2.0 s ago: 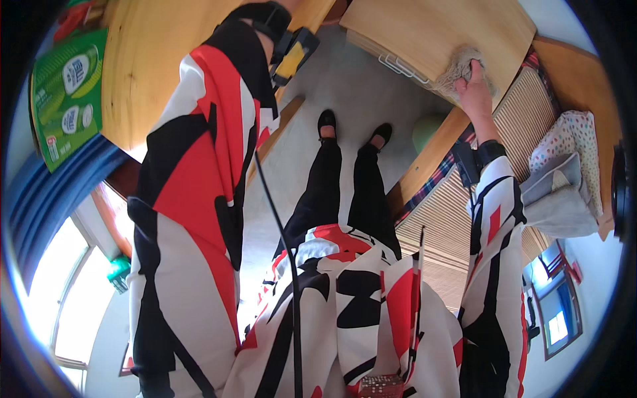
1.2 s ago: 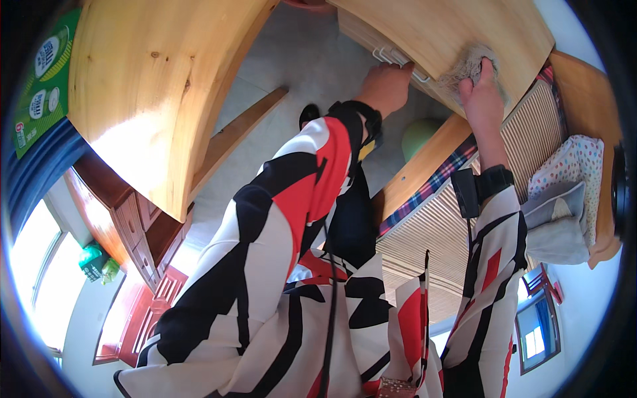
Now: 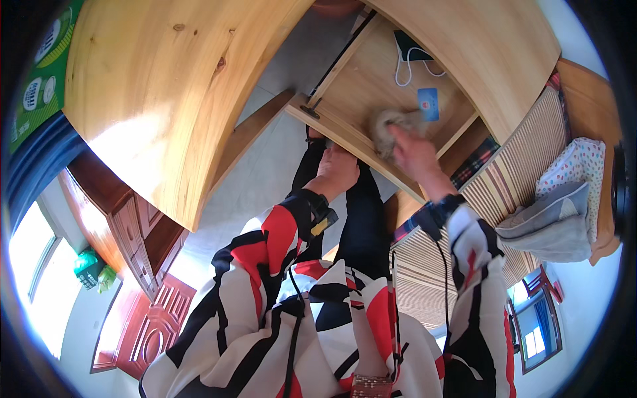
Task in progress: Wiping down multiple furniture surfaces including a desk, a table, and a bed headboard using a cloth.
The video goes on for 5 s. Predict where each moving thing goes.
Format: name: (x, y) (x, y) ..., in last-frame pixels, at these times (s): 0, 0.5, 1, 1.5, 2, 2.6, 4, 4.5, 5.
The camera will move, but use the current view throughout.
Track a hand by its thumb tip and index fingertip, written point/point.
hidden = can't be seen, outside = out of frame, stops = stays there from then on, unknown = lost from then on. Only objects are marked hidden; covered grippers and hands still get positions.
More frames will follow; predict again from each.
grey-beige cleaning cloth: (392, 127) (340, 110) (339, 108) (370, 138) (400, 140) (412, 139) (396, 135) (396, 135) (384, 121)
light wooden drawer with white handle and lock: (383, 107) (367, 109) (372, 111) (379, 114) (377, 110) (377, 113) (375, 112) stops
small blue card: (428, 104) (428, 104) (428, 104) (428, 104) (428, 104) (428, 104) (428, 104) (437, 87) (429, 93)
left hand: (355, 164)/(355, 148) (349, 163)/(346, 149) (356, 161)/(352, 151) (362, 155)/(358, 147) (358, 152)/(354, 147) (355, 150)/(352, 143) (355, 150)/(353, 143) (353, 149)/(351, 141) (354, 145)/(351, 135)
right hand: (402, 143)/(399, 123) (358, 121)/(345, 109) (351, 118)/(351, 108) (385, 147)/(377, 139) (413, 162)/(408, 157) (415, 165)/(416, 162) (434, 115)/(437, 99) (445, 96)/(447, 81) (391, 130)/(396, 105)

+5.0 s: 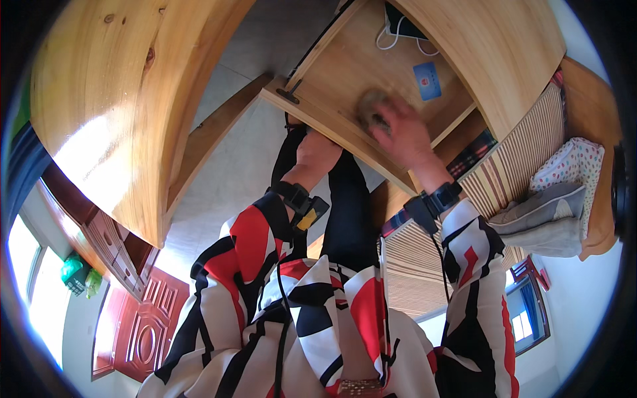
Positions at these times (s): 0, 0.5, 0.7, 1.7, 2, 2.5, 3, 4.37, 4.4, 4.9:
grey-beige cleaning cloth: (374, 109) (416, 147) (454, 170) (496, 44) (494, 42) (497, 40) (497, 51) (427, 141) (434, 131) (344, 197)
light wooden drawer with white handle and lock: (363, 95) (381, 76) (400, 67) (431, 53) stops
light wooden drawer with white handle: hidden hidden hidden (407, 47) (400, 51) (365, 77) (361, 87) (359, 92) (360, 92) (365, 83)
left hand: (340, 134)/(337, 123) (353, 114)/(354, 104) (385, 103)/(387, 94) (413, 71)/(415, 62) (389, 72)/(395, 58) (349, 127)/(352, 111) (320, 162)/(321, 140) (332, 112)/(333, 113) (333, 111)/(333, 113) (341, 101)/(342, 105)
right hand: (383, 119)/(389, 93) (421, 144)/(414, 127) (463, 168)/(461, 139) (496, 46)/(504, 30) (496, 46)/(504, 28) (496, 43)/(504, 27) (500, 56)/(511, 43) (426, 151)/(423, 138) (433, 143)/(432, 130) (351, 191)/(341, 178)

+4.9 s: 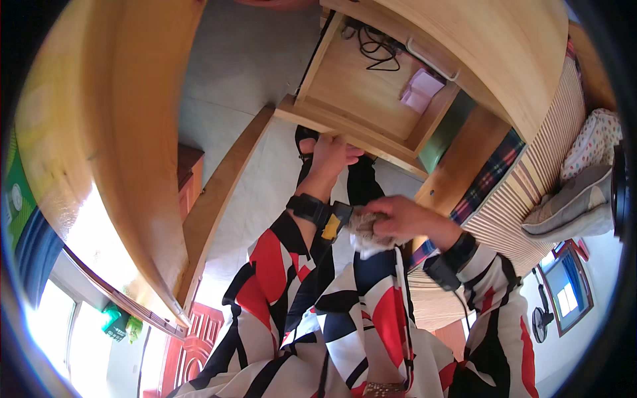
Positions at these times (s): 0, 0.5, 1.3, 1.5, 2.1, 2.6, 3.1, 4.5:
grey-beige cleaning cloth: (369, 230) (345, 226) (338, 229) (347, 219) (340, 108) (366, 115) (330, 75) (334, 78)
light wooden drawer with white handle: (368, 99) (401, 58) (406, 52) stops
light wooden drawer with white handle: hidden hidden (375, 52) (372, 65) (364, 92) (362, 90) (361, 94) (369, 75)
left hand: (346, 127)/(349, 129) (397, 57)/(393, 51) (372, 67)/(372, 49) (365, 80)/(365, 67) (355, 137)/(347, 123) (349, 115)/(346, 122) (349, 145)/(344, 134) (361, 127)/(359, 110)
right hand: (375, 227)/(363, 213) (351, 237)/(350, 219) (344, 239)/(344, 224) (355, 228)/(353, 216) (348, 124)/(345, 107) (370, 128)/(372, 118) (350, 87)/(337, 75) (352, 106)/(347, 90)

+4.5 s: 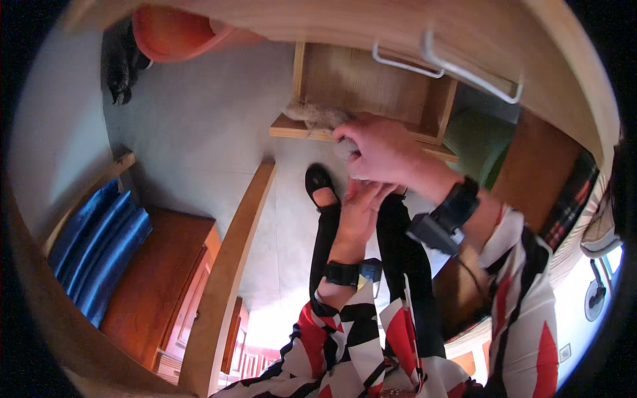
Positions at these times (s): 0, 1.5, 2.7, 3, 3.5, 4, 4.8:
grey-beige cleaning cloth: (323, 121) (472, 155) (462, 156) (478, 225) (511, 282) (447, 173) (458, 256)
light wooden drawer with white handle and lock: (473, 62) (473, 62) (473, 62) (473, 62) (411, 116) (394, 125) (483, 68)
light wooden drawer with white handle: (408, 56) (386, 121) (404, 119) hidden hidden hidden hidden
left hand: (376, 178)/(368, 152) (370, 144)/(366, 140) (377, 147)/(379, 156) (443, 100)/(445, 112) (406, 153)/(407, 147) (375, 155)/(373, 149) (419, 127)/(419, 152)
right hand: (357, 154)/(345, 133) (473, 182)/(481, 148) (457, 183)/(462, 164) (492, 236)/(492, 213) (521, 283)/(554, 251) (459, 199)/(469, 159) (469, 263)/(474, 241)

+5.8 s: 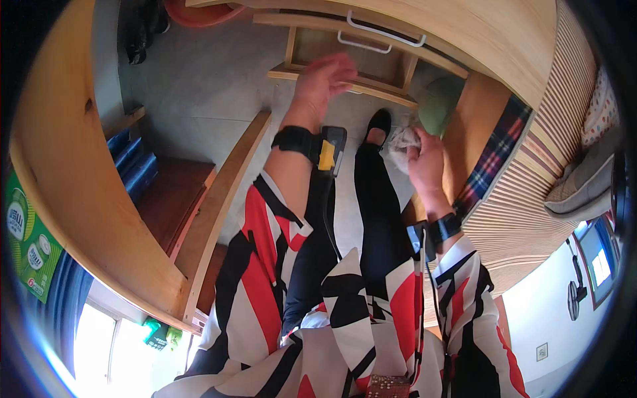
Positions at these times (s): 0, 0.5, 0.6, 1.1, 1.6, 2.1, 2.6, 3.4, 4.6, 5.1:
grey-beige cleaning cloth: (402, 146) (333, 91) (377, 101) (347, 174) (381, 243) (323, 319) (95, 232) (100, 251) (142, 334) (111, 270)
light wooden drawer with white handle: (346, 70) (338, 63) (341, 66) (342, 37) (342, 37) (342, 37) hidden hidden hidden hidden
left hand: (338, 58)/(343, 51) (306, 85)/(304, 79) (312, 82)/(316, 79) (344, 49)/(345, 38) (306, 227)/(308, 219) (199, 291)/(200, 279) outside/(171, 392) unknown
right hand: (413, 146)/(417, 125) (340, 99)/(332, 80) (384, 102)/(387, 85) (352, 178)/(351, 164) (393, 242)/(390, 220) (326, 331)/(282, 301) (135, 240)/(122, 233) (133, 252)/(123, 258) (137, 337)/(131, 336) (113, 270)/(108, 271)

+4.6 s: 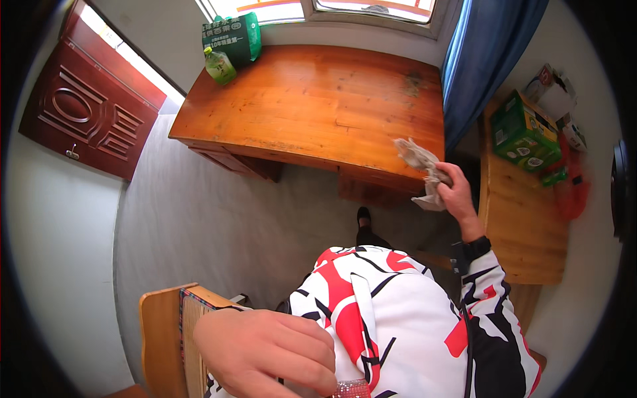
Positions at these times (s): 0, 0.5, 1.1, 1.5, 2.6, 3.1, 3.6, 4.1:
grey-beige cleaning cloth: (424, 171) (411, 122) (375, 134) (401, 145) hidden (412, 183) (426, 140) hidden
left hand: outside (291, 157)/(290, 152) (310, 115)/(310, 112) (371, 99)/(374, 91) (413, 79)/(410, 68) (409, 80)/(404, 79) (425, 83)/(419, 81) (441, 95)/(436, 93)
right hand: (442, 181)/(439, 164) (410, 125)/(408, 112) (376, 156)/(370, 142) (394, 169)/(395, 153) (442, 88)/(439, 87) (405, 181)/(403, 177) (421, 153)/(420, 140) (446, 150)/(443, 147)

